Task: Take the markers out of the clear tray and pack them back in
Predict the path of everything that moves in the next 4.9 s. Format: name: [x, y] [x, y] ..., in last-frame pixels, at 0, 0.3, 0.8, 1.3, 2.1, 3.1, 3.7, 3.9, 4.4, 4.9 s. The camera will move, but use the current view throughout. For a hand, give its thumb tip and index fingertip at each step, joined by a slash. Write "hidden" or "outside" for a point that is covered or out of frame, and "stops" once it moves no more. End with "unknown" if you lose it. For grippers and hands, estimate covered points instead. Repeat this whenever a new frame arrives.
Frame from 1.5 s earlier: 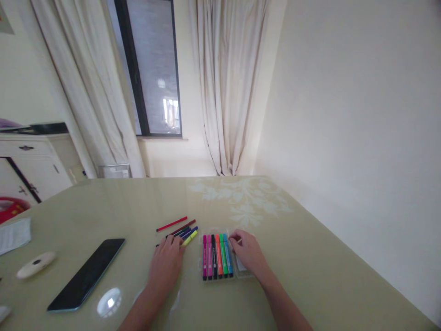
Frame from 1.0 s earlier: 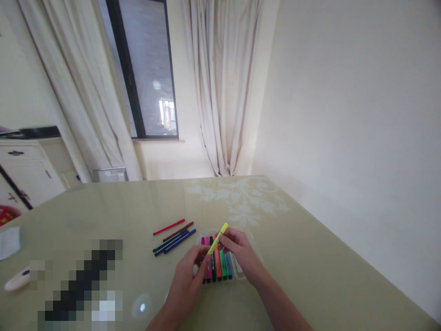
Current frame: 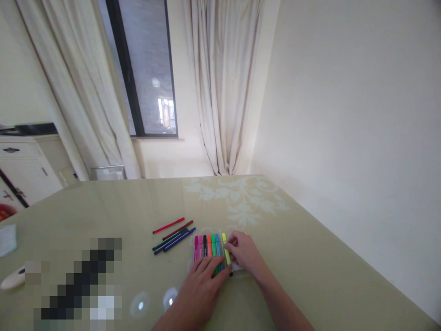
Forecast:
dark blue marker: [181, 239] [181, 239] [187, 232] [219, 241] [231, 255] [229, 260] stops
purple marker: [172, 243] [172, 243] [172, 243] [172, 243] [172, 243] [175, 240] [210, 251] [211, 251] [228, 238] [230, 252]
left hand: [212, 280]/[233, 268] [207, 259]/[214, 250] [184, 240]/[186, 245] [211, 252]/[213, 250] [211, 278]/[230, 263] [168, 243]/[168, 242] [208, 253]/[206, 253] [209, 255]/[208, 252] [214, 267]/[219, 252] [210, 281]/[232, 270]
right hand: [227, 245]/[228, 247] [227, 240]/[229, 245] [220, 238]/[221, 245] [215, 236]/[216, 241] [228, 242]/[228, 242] [227, 235]/[228, 241] [212, 242]/[209, 244] [214, 239]/[210, 238] [227, 227]/[224, 224] [228, 244]/[225, 244]

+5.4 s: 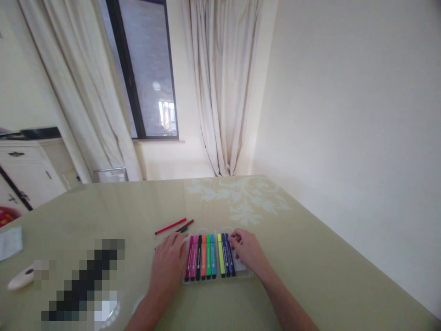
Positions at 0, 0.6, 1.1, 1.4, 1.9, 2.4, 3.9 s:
dark green marker: [178, 234] [209, 245] [225, 239] [220, 243] [234, 247] [229, 254] [224, 257]
brown marker: [182, 228] [182, 228] [182, 228] [182, 228] [182, 228] [182, 228] [235, 244]
clear plastic marker tray: [216, 256] [216, 256] [216, 256] [216, 256] [212, 257] [210, 257] [208, 257]
left hand: [184, 245]/[189, 238] [208, 250]/[206, 251] [219, 266]/[221, 257] [218, 261]/[219, 251] [218, 278]/[224, 258] [212, 284]/[233, 268] [221, 280]/[227, 257]
right hand: [231, 238]/[230, 243] [214, 240]/[213, 246] [226, 228]/[223, 230] [221, 233]/[218, 235] [232, 237]/[231, 238] [229, 246]/[229, 247] [233, 236]/[231, 237]

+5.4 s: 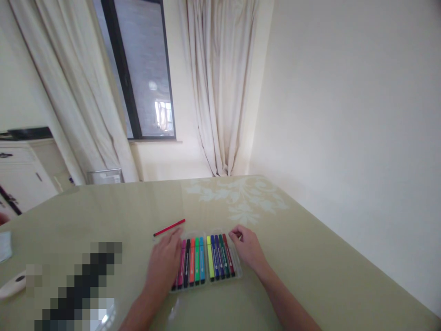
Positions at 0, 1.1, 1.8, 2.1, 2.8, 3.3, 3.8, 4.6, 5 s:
red marker: [170, 227] [219, 237] [221, 236] [230, 237] [234, 255] [234, 256] [233, 256] [231, 253] [230, 253]
left hand: [178, 244]/[184, 231] [209, 261]/[216, 254] [212, 257]/[215, 249] [197, 243]/[200, 239] [219, 283]/[222, 255] stops
right hand: [232, 234]/[230, 239] [221, 233]/[217, 236] [223, 232]/[221, 233] [227, 229]/[227, 232] [231, 245]/[234, 247] [231, 248]/[235, 254] [232, 248]/[234, 253] [229, 247]/[230, 251] [229, 249]/[233, 257]

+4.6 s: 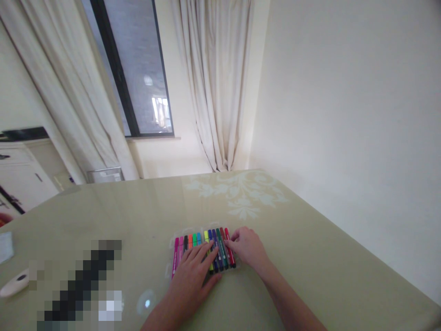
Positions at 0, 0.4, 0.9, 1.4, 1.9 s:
right hand: [228, 241]/[230, 245] [228, 243]/[233, 250] [227, 239]/[229, 244] [229, 237]/[230, 238] [229, 237]/[227, 236]

